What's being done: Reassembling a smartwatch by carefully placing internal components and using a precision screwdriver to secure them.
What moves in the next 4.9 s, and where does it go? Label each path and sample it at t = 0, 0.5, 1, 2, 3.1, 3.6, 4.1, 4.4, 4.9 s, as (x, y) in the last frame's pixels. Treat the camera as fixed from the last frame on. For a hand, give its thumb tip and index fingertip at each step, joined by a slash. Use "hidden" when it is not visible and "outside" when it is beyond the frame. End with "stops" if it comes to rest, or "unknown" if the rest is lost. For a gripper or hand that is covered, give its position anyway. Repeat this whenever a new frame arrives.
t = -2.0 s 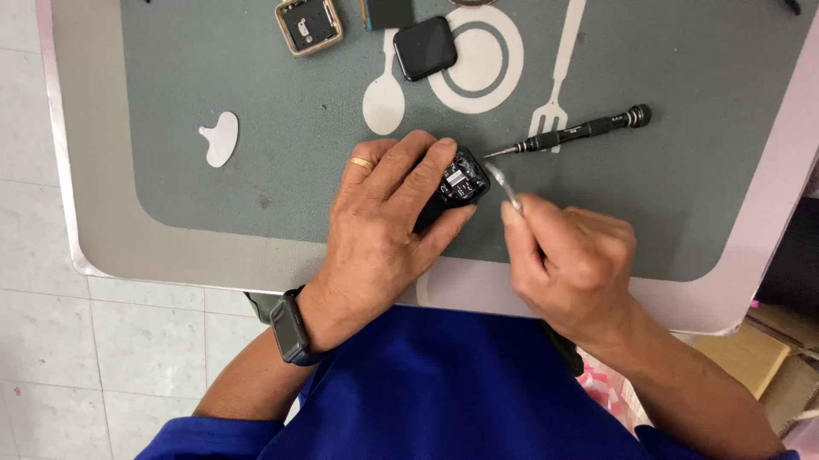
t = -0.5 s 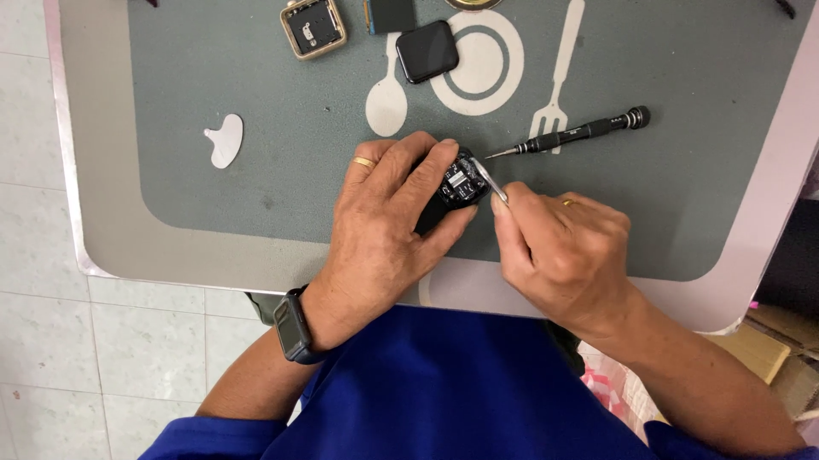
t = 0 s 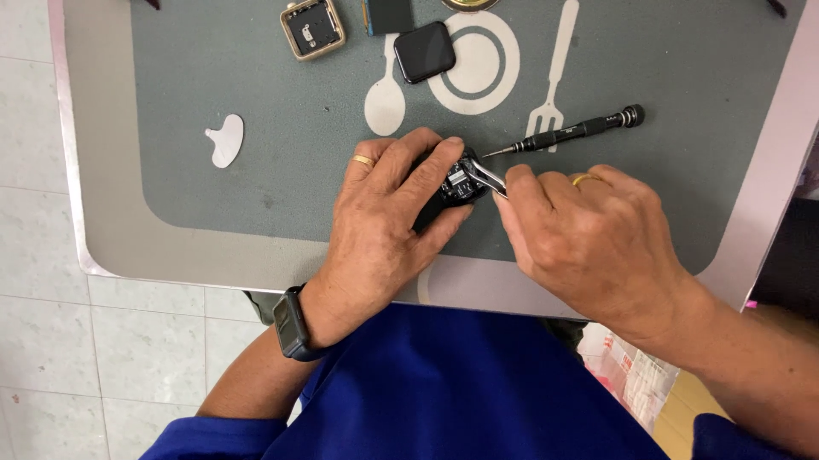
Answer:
curved metal tweezers: (496, 184) (490, 191) (493, 195) (490, 199) (486, 195) (494, 187) (490, 193) (497, 188) (482, 191)
right hand: (514, 174)/(544, 219) (497, 194)/(523, 229) (501, 194)/(515, 206) (505, 201)/(521, 245) (492, 192)/(509, 233) (497, 187)/(521, 211) (495, 198)/(512, 224) (506, 192)/(514, 211) (488, 192)/(503, 208)

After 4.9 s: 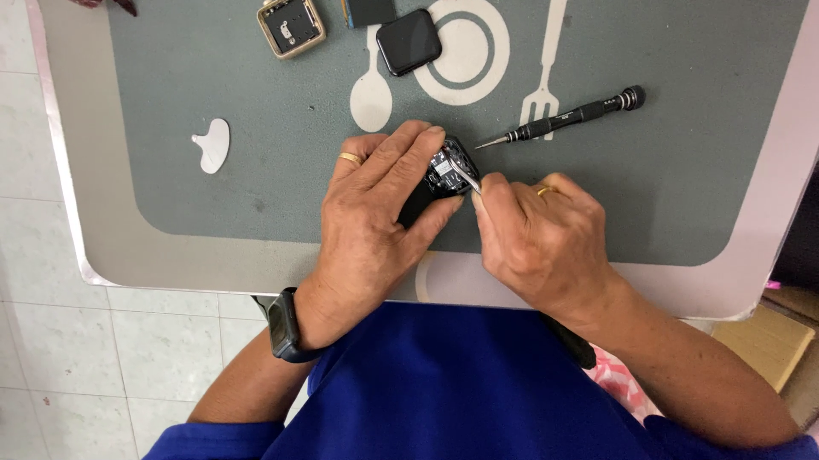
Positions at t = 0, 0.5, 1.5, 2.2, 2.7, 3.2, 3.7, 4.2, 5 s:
curved metal tweezers: (472, 184) (488, 189) (589, 80) (481, 183) (485, 188) (473, 183) (478, 186) (479, 183) (509, 201)
right hand: (478, 185)/(495, 201) (501, 190)/(509, 210) (586, 82)/(607, 125) (493, 185)/(497, 190) (500, 185)/(507, 198) (478, 185)/(492, 185) (491, 186)/(495, 195) (485, 184)/(496, 197) (506, 203)/(507, 194)

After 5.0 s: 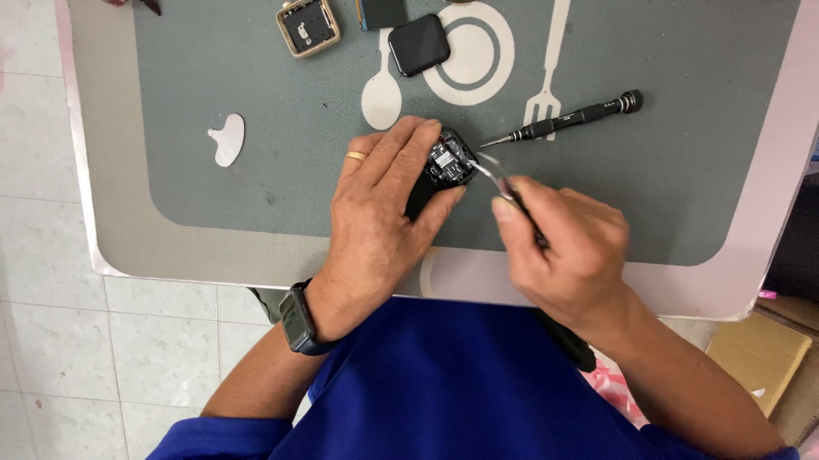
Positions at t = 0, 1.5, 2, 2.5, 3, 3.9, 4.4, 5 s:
curved metal tweezers: (511, 195) (584, 236) (580, 203) (575, 168) (593, 27) (628, 28) stops
black precision screwdriver: (566, 121) (566, 121) (566, 121) (566, 121) (566, 121) (584, 141) (494, 117) (669, 118)
black smartwatch body: (448, 160) (460, 163) (455, 167) (415, 129) (393, 105) (397, 150) (431, 169) (428, 170)
left hand: (462, 182)/(435, 126) (479, 198)/(443, 128) (483, 196)/(452, 115) (410, 159)/(398, 108) (335, 88)/(390, 115) (410, 181)/(381, 103) (439, 193)/(398, 137) (314, 104)/(279, 140)
right hand: (507, 198)/(508, 190) (580, 274)/(570, 213) (633, 305)/(557, 240) (582, 180)/(572, 169) (599, 46)/(609, 17) (555, 115)/(551, 91) (475, 75)/(490, 22) (741, 81)/(692, 117)

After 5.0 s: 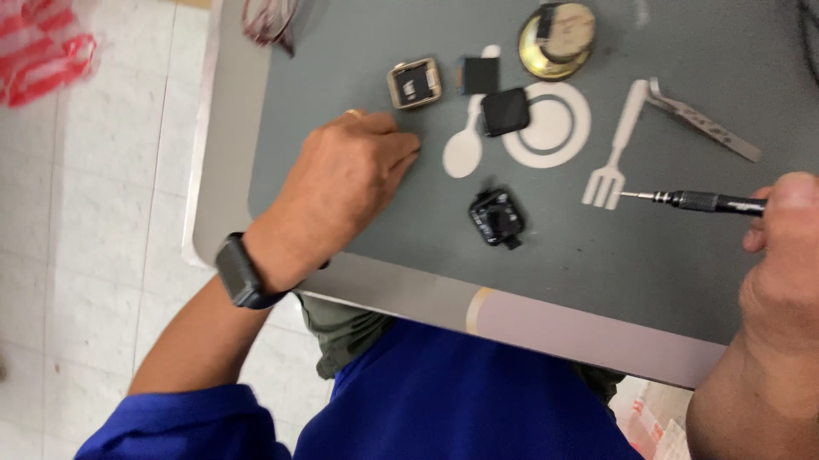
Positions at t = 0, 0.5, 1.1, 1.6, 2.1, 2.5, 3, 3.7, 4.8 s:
black precision screwdriver: (729, 203) (724, 257) (709, 260) (588, 210) (606, 217) (600, 219) (538, 220) (554, 225) (585, 221)
left hand: (411, 147)/(378, 174) (547, 50)/(531, 70) (554, 46)/(526, 69) (525, 246)/(491, 180) (504, 245)/(479, 186) (505, 247)/(482, 185) (511, 241)/(485, 183) (508, 248)/(483, 183) (506, 250)/(482, 185)
right hand: (804, 183)/(751, 205) (784, 238)/outside (768, 239)/outside (593, 176)/(601, 152) (613, 176)/(619, 146) (605, 180)/(608, 152) (555, 196)/(537, 199) (553, 221)/(504, 187) (527, 234)/(536, 171)

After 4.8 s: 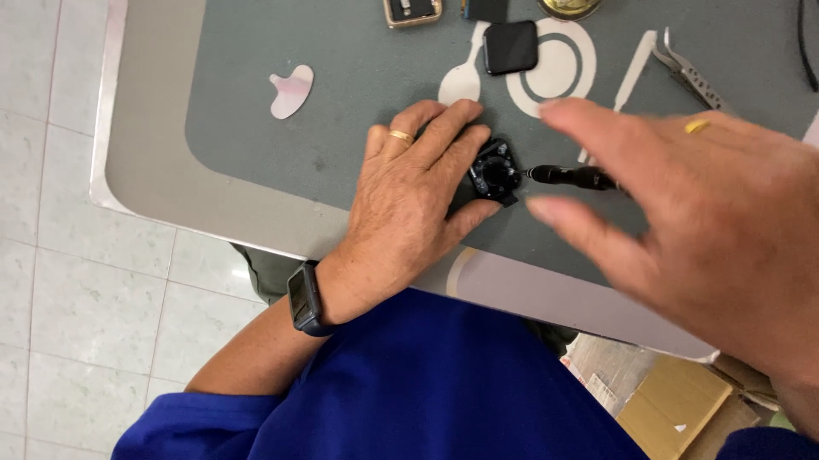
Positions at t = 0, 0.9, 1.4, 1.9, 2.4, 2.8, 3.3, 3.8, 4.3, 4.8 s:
black precision screwdriver: (589, 178) (588, 177) (609, 176) (627, 185) (644, 198) (689, 246) (673, 256) (668, 256) (666, 253) (660, 255)
black smartwatch body: (494, 172) (496, 172) (499, 173) (506, 184) (516, 194) (532, 202) (524, 189) (524, 189) (533, 182) (474, 111)
left hand: (496, 208)/(481, 131) (495, 206)/(484, 131) (496, 205)/(496, 130) (510, 208)/(513, 152) (523, 173)/(515, 181) (534, 156)/(511, 182) (582, 65)/(558, 80) outside (523, 192)/(542, 164) (463, 163)/(459, 72)
right hand: (536, 187)/(557, 112) (596, 182)/(557, 119) (595, 159)/(585, 109) (615, 172)/(631, 114) (630, 195)/(649, 144) (705, 244)/(764, 214) (696, 255)/(731, 230) (687, 255)/(722, 227) (693, 255)/(731, 226) unknown

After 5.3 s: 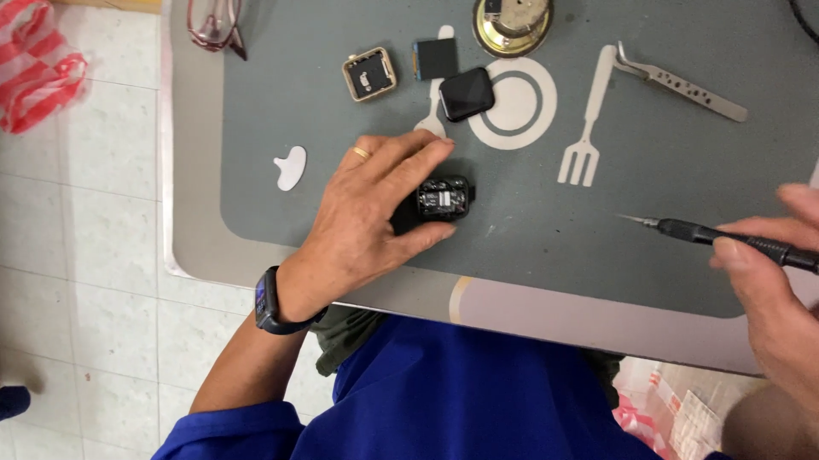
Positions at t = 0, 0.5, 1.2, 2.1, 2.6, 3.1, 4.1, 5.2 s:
black precision screwdriver: (658, 271) (642, 277) (741, 203) outside outside outside (691, 116) (681, 148)
black smartwatch body: (443, 197) (446, 192) (446, 192) (438, 138) hidden hidden hidden hidden
gold smartwatch case: (369, 74) (369, 74) (404, 92) (530, 149) (530, 149) (531, 149) (543, 151) (551, 151)
left hand: (459, 223)/(445, 144) (506, 305)/(484, 308) (419, 118)/(411, 48) (461, 171)/(444, 111) (528, 191)/(508, 140) (517, 158)/(493, 112) (523, 154)/(520, 138) (529, 166)/(518, 136)

